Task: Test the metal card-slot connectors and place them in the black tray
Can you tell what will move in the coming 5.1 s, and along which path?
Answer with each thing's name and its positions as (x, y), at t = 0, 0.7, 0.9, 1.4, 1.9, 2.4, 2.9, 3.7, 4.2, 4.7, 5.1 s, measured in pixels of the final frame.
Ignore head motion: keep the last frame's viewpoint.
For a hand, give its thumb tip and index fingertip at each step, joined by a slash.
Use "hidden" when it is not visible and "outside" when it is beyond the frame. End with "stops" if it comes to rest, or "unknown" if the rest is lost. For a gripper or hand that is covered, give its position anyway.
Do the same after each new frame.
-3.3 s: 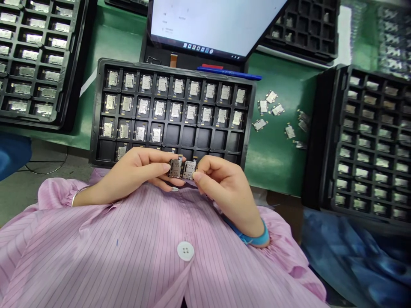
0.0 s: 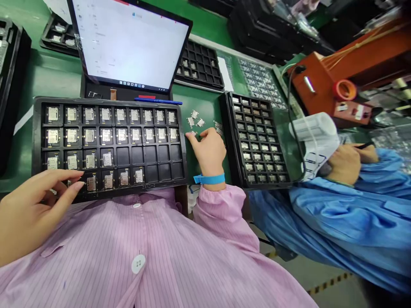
metal card-slot connector: (193, 133) (142, 191) (125, 186) (120, 187) (123, 193) (121, 198) (124, 195) (126, 194) (126, 194) (128, 193) (128, 189)
metal card-slot connector: (218, 146) (218, 146) (220, 146) (204, 155) (170, 178) (140, 194) (141, 193) (141, 193) (140, 193) (141, 192) (141, 189)
left hand: (82, 186)/(81, 174) (140, 186)/(142, 184) (131, 183)/(134, 183) (127, 183)/(140, 181) (125, 190)/(142, 182) (126, 193)/(142, 186) (127, 191)/(142, 186) (127, 190)/(142, 187) (126, 191)/(142, 186) (129, 187)/(146, 182) (129, 182)/(139, 179)
right hand: (191, 135)/(199, 138) (154, 181)/(149, 171) (218, 149)/(213, 139) (202, 160)/(205, 154) (167, 176)/(173, 177) (133, 192)/(147, 192) (141, 184)/(148, 193) (138, 188)/(149, 192) (138, 188)/(149, 192) (140, 187)/(150, 191) (142, 181)/(152, 186)

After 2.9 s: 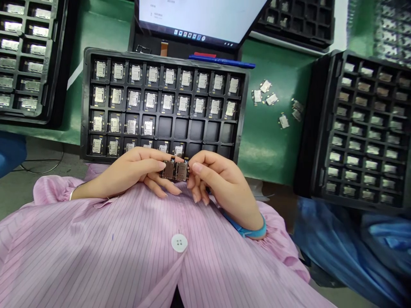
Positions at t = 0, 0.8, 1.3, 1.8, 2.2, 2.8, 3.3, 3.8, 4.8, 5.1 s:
metal card-slot connector: (168, 169) (170, 169) (169, 169) (171, 168) (171, 164) (167, 127) stops
metal card-slot connector: (182, 172) (181, 170) (182, 171) (184, 170) (186, 166) (182, 130) stops
metal card-slot connector: (284, 121) (284, 121) (284, 121) (284, 121) (284, 121) (284, 121) (275, 122) (187, 157) (174, 158) (173, 160)
metal card-slot connector: (258, 96) (258, 96) (258, 96) (258, 96) (258, 96) (258, 96) (258, 96) (258, 96) (276, 115) (285, 124)
left hand: (168, 166)/(186, 164) (168, 165)/(186, 165) (168, 165)/(186, 164) (172, 162)/(192, 161) (173, 156)/(182, 156) (166, 127)/(164, 121) (170, 143)/(169, 131) (195, 152)/(198, 150) (175, 153)/(189, 147) (175, 157)/(190, 150)
right hand: (189, 162)/(192, 173) (183, 165)/(194, 173) (183, 165)/(193, 172) (186, 164)/(196, 172) (190, 158)/(199, 167) (199, 124)/(203, 133) (279, 124)/(287, 122) (198, 158)/(201, 158) unknown

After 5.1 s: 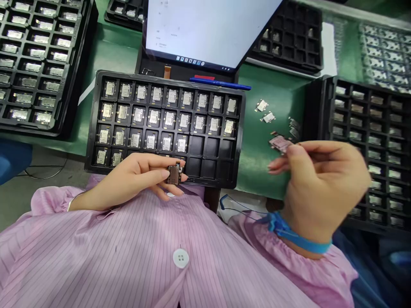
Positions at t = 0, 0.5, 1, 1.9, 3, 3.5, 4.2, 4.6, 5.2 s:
metal card-slot connector: (173, 175) (175, 175) (175, 177) (174, 177) (189, 165) (196, 170) stops
metal card-slot connector: (280, 144) (189, 176) (188, 181) (188, 182) (222, 171) (213, 171) stops
metal card-slot connector: (294, 133) (294, 133) (294, 133) (294, 133) (294, 133) (294, 130) (258, 146) (263, 148) (190, 172)
metal card-slot connector: (295, 124) (295, 124) (295, 124) (295, 124) (295, 124) (294, 122) (272, 152) (276, 152) (281, 153)
left hand: (175, 172)/(190, 166) (176, 174)/(190, 161) (177, 175)/(189, 163) (177, 175)/(188, 164) (191, 164)/(193, 159) (196, 171)/(199, 159) (194, 173)/(199, 162) (202, 176)/(205, 168) (202, 159)/(199, 170)
right hand: (282, 149)/(291, 148) (193, 177)/(201, 184) (189, 183)/(197, 191) (190, 183)/(198, 195) (224, 174)/(227, 183) (302, 139)/(299, 121) (274, 157)/(278, 151) (258, 150)/(271, 152) (284, 159)/(281, 149)

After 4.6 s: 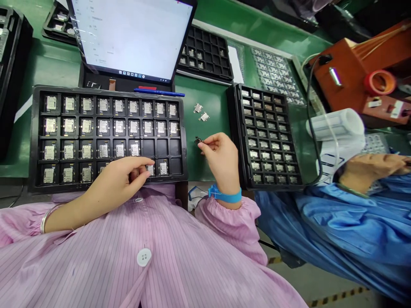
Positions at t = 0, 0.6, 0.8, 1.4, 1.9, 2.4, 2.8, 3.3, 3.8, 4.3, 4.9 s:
metal card-slot connector: (200, 141) (138, 170) (140, 167) (140, 172) (139, 172) (140, 172) (140, 171) (140, 171) (134, 162) (145, 144) (148, 149)
metal card-slot connector: (213, 144) (216, 143) (209, 149) (156, 171) (150, 174) (150, 174) (150, 173) (151, 172) (173, 161) (175, 167) (175, 167)
metal card-slot connector: (198, 109) (198, 109) (198, 109) (198, 109) (198, 109) (198, 109) (198, 109) (198, 109) (198, 109) (198, 109) (202, 129)
metal card-slot connector: (204, 117) (204, 117) (204, 117) (204, 117) (204, 117) (204, 117) (204, 117) (204, 117) (204, 117) (204, 117) (204, 133)
left hand: (150, 172)/(155, 165) (144, 157)/(146, 167) (140, 158)/(147, 163) (140, 168)/(150, 164) (138, 168)/(148, 163) (139, 168)/(148, 163) (139, 162)/(149, 162) (139, 162)/(150, 161) (137, 158)/(141, 154) (146, 148)/(150, 141) (140, 158)/(144, 145)
right hand: (197, 144)/(205, 143) (217, 148)/(214, 141) (208, 152)/(214, 149) (162, 166)/(168, 174) (156, 169)/(160, 177) (155, 170)/(161, 178) (155, 169)/(160, 178) (156, 169)/(161, 177) (177, 161)/(179, 168) (190, 150)/(193, 155) (204, 135)/(199, 130)

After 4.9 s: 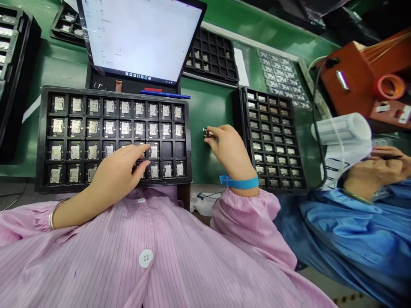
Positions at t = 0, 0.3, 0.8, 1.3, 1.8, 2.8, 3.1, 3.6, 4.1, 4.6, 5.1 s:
metal card-slot connector: (207, 132) (205, 142) (206, 148) (204, 147) (140, 172) (140, 178) (140, 177) (141, 176) (141, 175) (142, 175) (148, 177)
metal card-slot connector: (209, 135) (207, 145) (207, 151) (205, 150) (146, 178) (149, 179) (151, 177) (153, 176) (153, 175) (154, 175) (160, 177)
left hand: (145, 161)/(150, 148) (144, 166)/(149, 152) (142, 169)/(147, 155) (139, 170)/(146, 157) (151, 173)/(145, 179) (141, 174)/(149, 166) (141, 173)/(150, 165) (139, 173)/(148, 166) (139, 172)/(148, 165) (141, 173)/(148, 165) (146, 174)/(152, 166)
right hand: (209, 137)/(204, 133) (203, 148)/(212, 145) (204, 152)/(210, 147) (201, 151)/(211, 145) (137, 188)/(152, 176) (154, 178)/(159, 187) (157, 176)/(161, 186) (159, 174)/(163, 184) (158, 173)/(163, 183) (158, 173)/(164, 183) (164, 177)/(169, 186)

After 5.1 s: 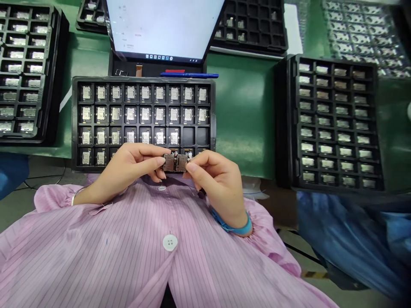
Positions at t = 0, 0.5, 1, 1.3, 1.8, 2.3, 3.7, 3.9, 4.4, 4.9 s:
metal card-slot connector: (169, 163) (190, 134) stops
metal card-slot connector: (182, 163) (205, 137) stops
metal card-slot connector: (188, 115) (188, 115) (191, 114) (193, 114) (183, 107) (178, 132) (181, 143) stops
metal card-slot connector: (202, 115) (202, 115) (205, 112) (204, 115) (196, 135) (198, 140) (195, 145) stops
left hand: (167, 159)/(173, 152) (188, 135)/(191, 133) (190, 116)/(189, 111) (187, 115)/(192, 110) (191, 110)/(187, 102) (182, 125)/(184, 122) (178, 139)/(193, 132) (175, 139)/(193, 130) (177, 139)/(193, 130) (178, 139)/(196, 128)
right hand: (186, 162)/(192, 173) (209, 136)/(213, 144) (209, 117)/(204, 114) (211, 117)/(208, 115) (201, 137)/(197, 139) (202, 136)/(201, 139) (201, 141)/(207, 152) stops

